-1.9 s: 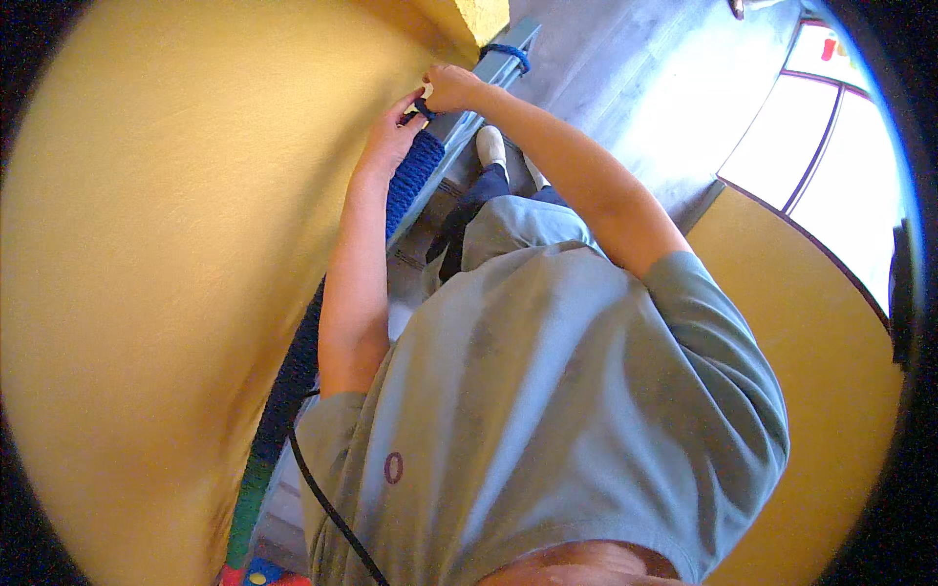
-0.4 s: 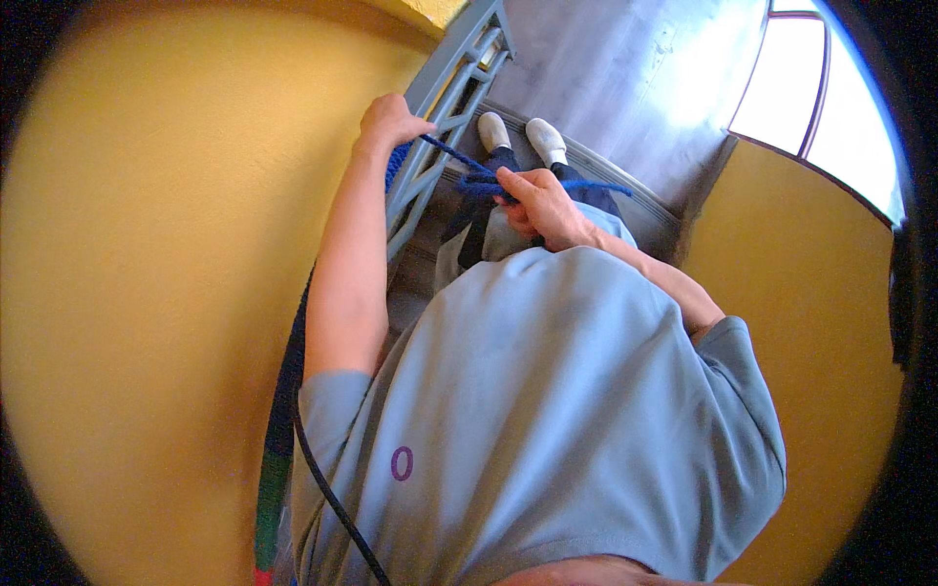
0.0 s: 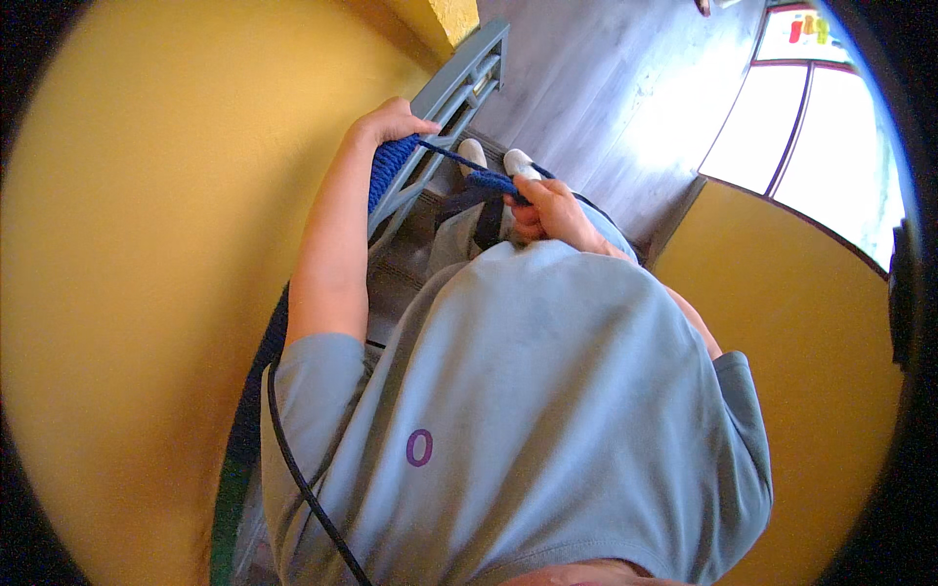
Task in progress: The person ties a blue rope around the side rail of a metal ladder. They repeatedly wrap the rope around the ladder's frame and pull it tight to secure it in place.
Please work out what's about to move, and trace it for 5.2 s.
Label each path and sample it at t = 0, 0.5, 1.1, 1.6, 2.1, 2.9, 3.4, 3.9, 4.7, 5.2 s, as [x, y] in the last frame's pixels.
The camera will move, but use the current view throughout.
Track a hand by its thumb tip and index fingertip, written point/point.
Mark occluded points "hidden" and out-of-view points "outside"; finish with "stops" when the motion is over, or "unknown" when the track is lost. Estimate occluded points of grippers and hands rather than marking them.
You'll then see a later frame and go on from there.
blue rope: [447, 154] [447, 177] [451, 167] [406, 118] [411, 121] [385, 100] [374, 109] [383, 97] [370, 87] [372, 84]
left hand: [429, 130]/[419, 129] [393, 151]/[379, 132] [408, 160]/[395, 140] [368, 132]/[360, 120] [384, 140]/[371, 126] [478, 131]/[478, 147] [497, 140]/[484, 161] [520, 115]/[499, 125] outside/[368, 7] [382, 11]/[373, 23]
right hand: [517, 178]/[510, 204] [484, 171]/[491, 206] [499, 161]/[501, 191] [466, 130]/[468, 170] [486, 139]/[484, 175] [411, 124]/[390, 108] [300, 203]/[322, 173] [436, 85]/[431, 120] [406, 80]/[397, 91] [392, 59]/[390, 74]

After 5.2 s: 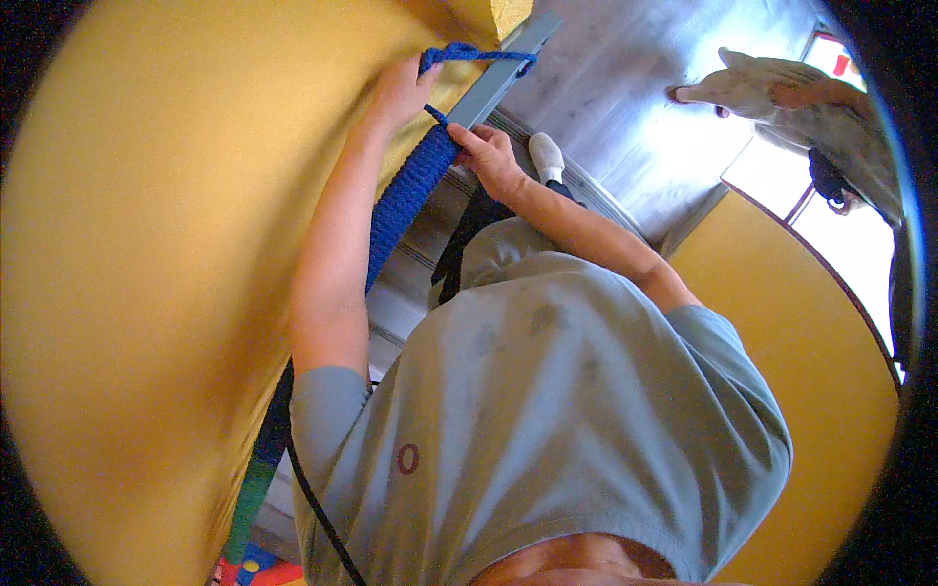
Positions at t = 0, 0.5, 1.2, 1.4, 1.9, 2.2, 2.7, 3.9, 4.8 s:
blue rope: [434, 149] [444, 178] [439, 187] [437, 171] [428, 194] [477, 144] [455, 173] [439, 159] [469, 175]
left hand: [442, 68]/[431, 73] [460, 123]/[453, 116] [483, 124]/[449, 132] [492, 140]/[467, 139] [478, 161]/[464, 155] [469, 148]/[446, 129] [451, 120]/[436, 131] [453, 113]/[448, 142] [460, 152]/[436, 131]
right hand: [454, 127]/[450, 135] [465, 135]/[467, 123] [489, 170]/[494, 167] [491, 166]/[496, 180] [514, 124]/[512, 146] [514, 144]/[526, 163] [776, 76]/[754, 58] [511, 158]/[516, 167] [523, 189]/[516, 207]

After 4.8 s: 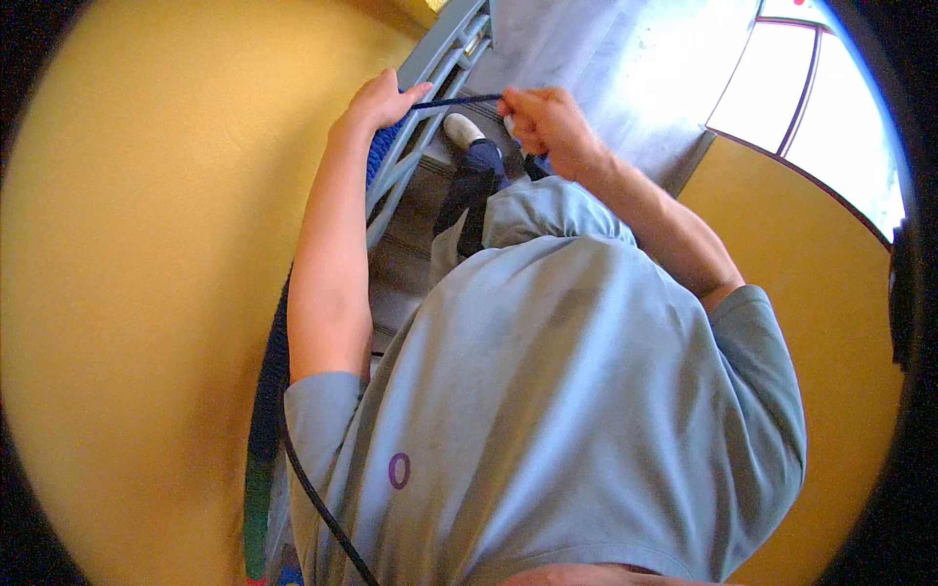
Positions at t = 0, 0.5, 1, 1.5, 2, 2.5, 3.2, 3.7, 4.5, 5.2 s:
blue rope: [440, 103] [384, 124] [383, 178] [385, 169] [423, 159] [399, 163] [425, 156] [423, 141] [406, 151] [411, 155]
left hand: [426, 90]/[397, 78] [407, 145]/[389, 147] [403, 138]/[408, 151] [387, 130]/[404, 161] [412, 138]/[395, 128] [425, 133]/[410, 132] [400, 172]/[378, 153] [430, 156]/[400, 126] [409, 115]/[432, 145] [440, 109]/[411, 106]
right hand: [506, 88]/[501, 114] [348, 105]/[370, 127] [435, 160]/[425, 154] [450, 175]/[460, 180] [474, 193]/[468, 213] [511, 141]/[500, 157] [489, 181]/[482, 204] [504, 111]/[495, 134] [476, 137]/[455, 109] [516, 117]/[513, 139]

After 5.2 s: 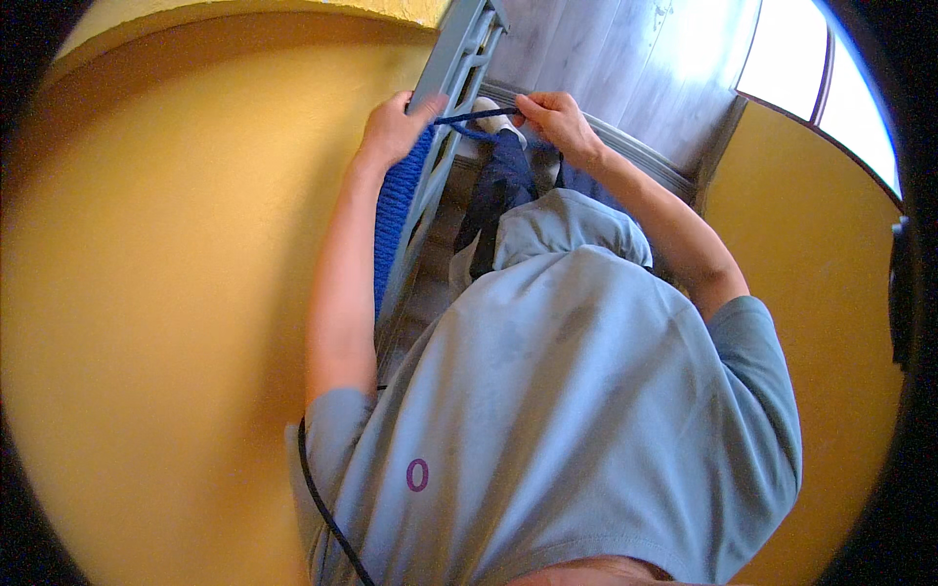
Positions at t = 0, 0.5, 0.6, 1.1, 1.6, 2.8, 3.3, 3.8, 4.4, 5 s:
blue rope: [415, 154] [455, 139] [465, 138] [430, 134] [411, 142] [415, 153] [407, 135] [409, 113] [399, 114] [398, 133]
left hand: [437, 107]/[413, 103] [436, 129]/[407, 96] [445, 133]/[411, 98] [414, 103]/[405, 105] [424, 101]/[430, 116] [419, 93]/[402, 108] [443, 102]/[429, 106] [432, 101]/[414, 90] [376, 76]/[375, 89] [411, 93]/[420, 106]
right hand: [510, 108]/[511, 129] [498, 155]/[496, 171] [505, 140]/[502, 156] [393, 69]/[396, 74] [472, 130]/[458, 95] [497, 105]/[490, 118] [478, 95]/[474, 126] [424, 36]/[422, 66] [431, 45]/[436, 45] [426, 77]/[416, 74]

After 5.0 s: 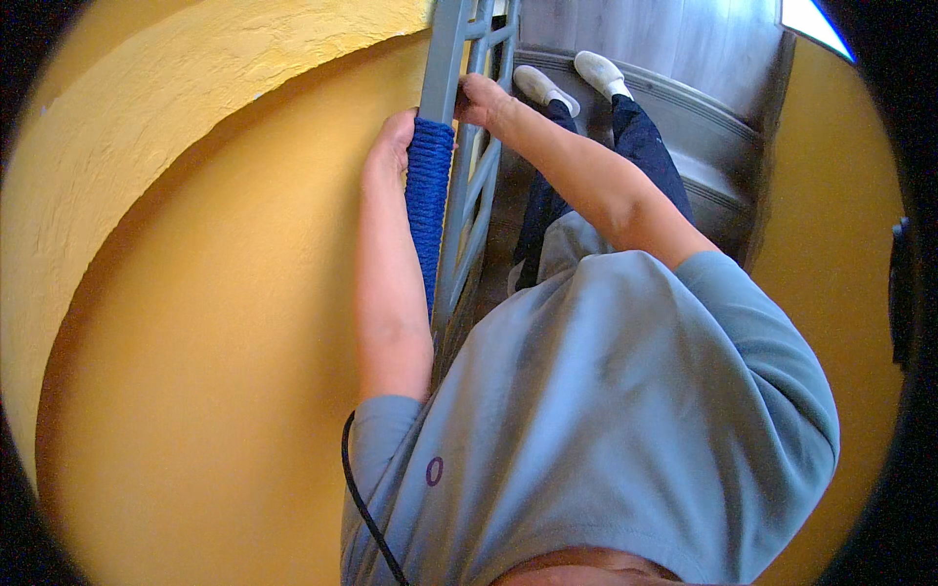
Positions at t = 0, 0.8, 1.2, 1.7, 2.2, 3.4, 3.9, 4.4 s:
blue rope: [431, 149] [440, 152] [455, 157] [454, 145] [446, 162] [449, 165] [433, 175] [432, 186]
left hand: [432, 105]/[447, 118] [419, 90]/[430, 102] [448, 109]/[447, 98] [428, 95]/[432, 96] [415, 113]/[428, 119] [443, 121]/[437, 118] [417, 126]/[414, 125] [413, 137]/[429, 135]
right hand: [448, 79]/[434, 79] [460, 105]/[457, 129] [429, 98]/[433, 83] [424, 77]/[438, 70] [465, 126]/[461, 136] [460, 124]/[461, 127] [456, 141]/[467, 135] [441, 149]/[448, 139]

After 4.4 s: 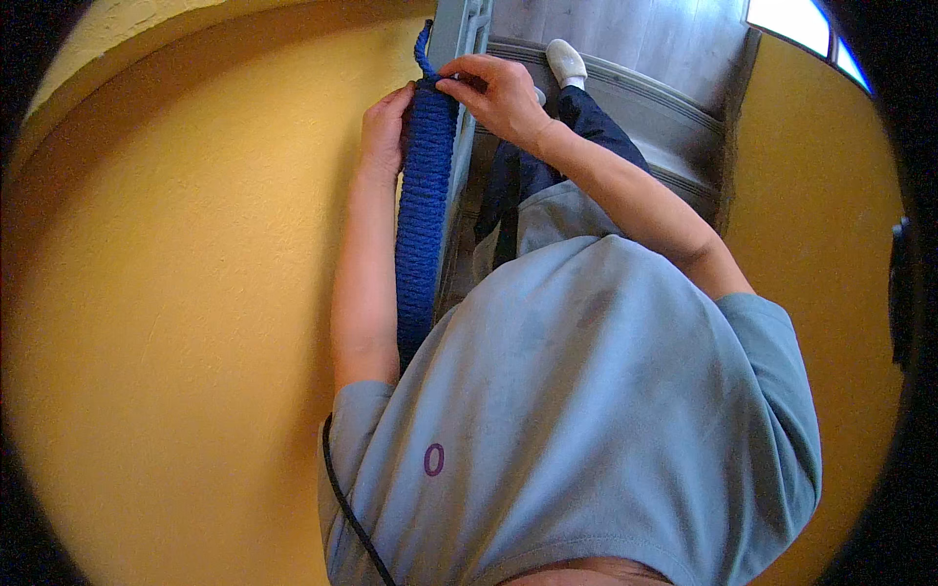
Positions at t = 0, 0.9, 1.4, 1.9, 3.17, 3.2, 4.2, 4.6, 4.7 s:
blue rope: [429, 129] [430, 118] [439, 121] [446, 127] [453, 140] [452, 140] [454, 141] stops
left hand: [408, 85]/[421, 86] [403, 71]/[421, 78] [415, 78]/[428, 87] [431, 69]/[429, 82] [430, 117]/[431, 98] [430, 118]/[431, 98] [428, 118]/[431, 100] stops
right hand: [446, 83]/[451, 77] [433, 28]/[440, 41] [454, 85]/[454, 95] [451, 80]/[443, 81] [439, 70]/[425, 76] [438, 69]/[424, 75] [460, 101]/[443, 89] [421, 82]/[406, 77] [424, 80]/[407, 77]

